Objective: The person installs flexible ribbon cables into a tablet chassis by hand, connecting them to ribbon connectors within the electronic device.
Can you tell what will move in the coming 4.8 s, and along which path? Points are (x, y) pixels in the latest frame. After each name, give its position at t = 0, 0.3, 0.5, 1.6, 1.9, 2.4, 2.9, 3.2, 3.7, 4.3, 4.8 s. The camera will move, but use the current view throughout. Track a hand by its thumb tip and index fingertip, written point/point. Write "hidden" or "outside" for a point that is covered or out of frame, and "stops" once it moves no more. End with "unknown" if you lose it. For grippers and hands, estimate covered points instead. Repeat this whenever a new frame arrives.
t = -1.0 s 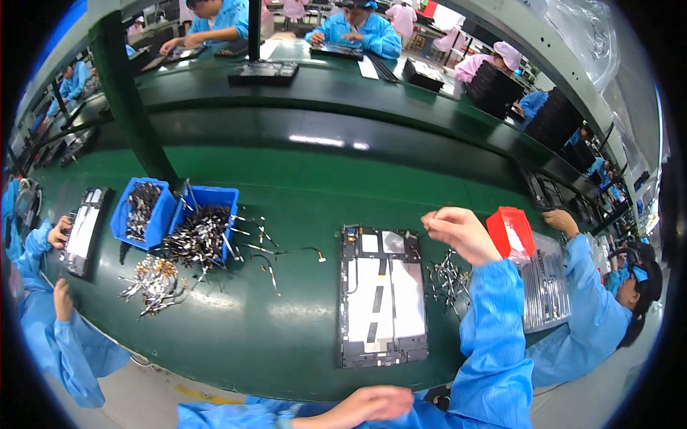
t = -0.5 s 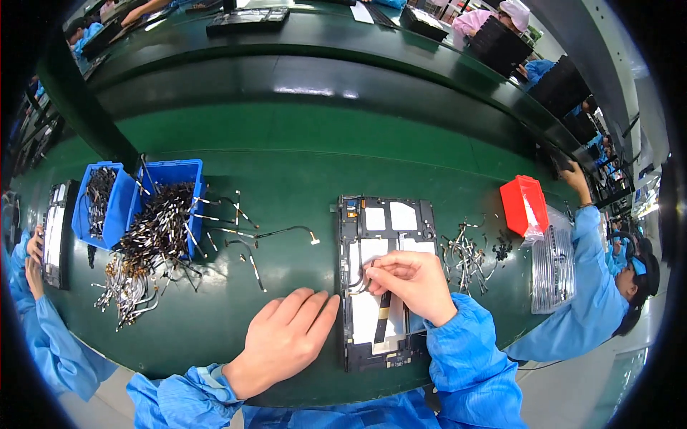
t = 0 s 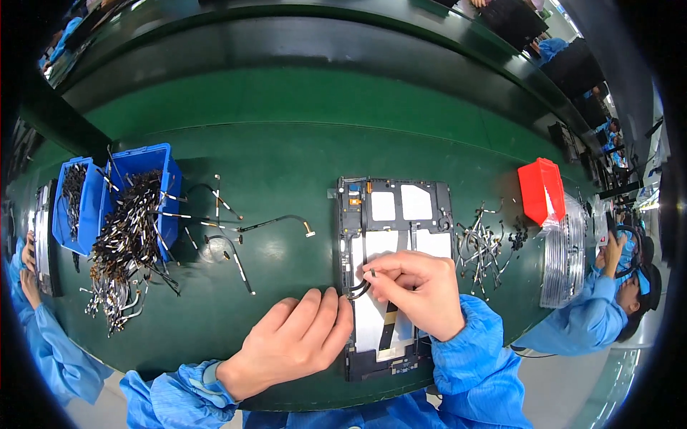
black tablet chassis: (395, 277) (395, 277) (395, 277) (395, 277) (395, 277) (395, 277) (385, 262) (384, 160) (342, 63) stops
short black ribbon cable: (362, 287) (366, 286) (363, 287) (371, 265) (370, 265) (377, 262) (313, 34) stops
black ribbon cable with gold connector: (275, 219) (275, 219) (275, 219) (275, 219) (275, 219) (275, 219) hidden hidden hidden (439, 263) (427, 302)
left hand: (328, 316)/(339, 298) (327, 323)/(333, 306) (356, 351)/(354, 344) (371, 327)/(354, 324) (370, 330)/(354, 322) (366, 320)/(353, 319) (296, 236)/(295, 231) (293, 232)/(295, 227) (305, 233)/(303, 230) (411, 290)/(417, 273) (429, 329)/(432, 320)
right hand: (372, 275)/(366, 268) (377, 279)/(368, 272) (374, 278)/(364, 273) (372, 253)/(376, 246) (372, 253)/(373, 246) (375, 243)/(391, 217) (392, 359)/(398, 310) (399, 245)/(411, 176) (361, 115)/(364, 71) (445, 255)/(434, 248) (442, 334)/(456, 317)

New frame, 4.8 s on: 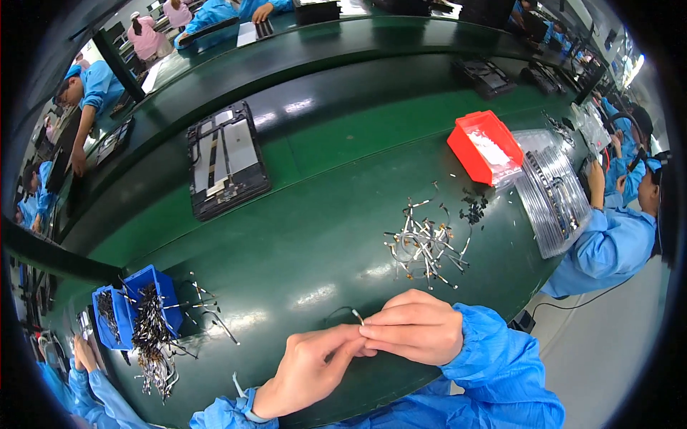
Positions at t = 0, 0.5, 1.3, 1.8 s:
black ribbon cable with gold connector: (359, 317) (371, 312) hidden hidden
left hand: (362, 341)/(368, 332) (369, 351)/(375, 326) (429, 334)/(438, 321) (452, 310)/(463, 300)
right hand: (376, 343)/(366, 327) (388, 334)/(384, 322) (496, 158)/(502, 155) (498, 193)/(500, 186)

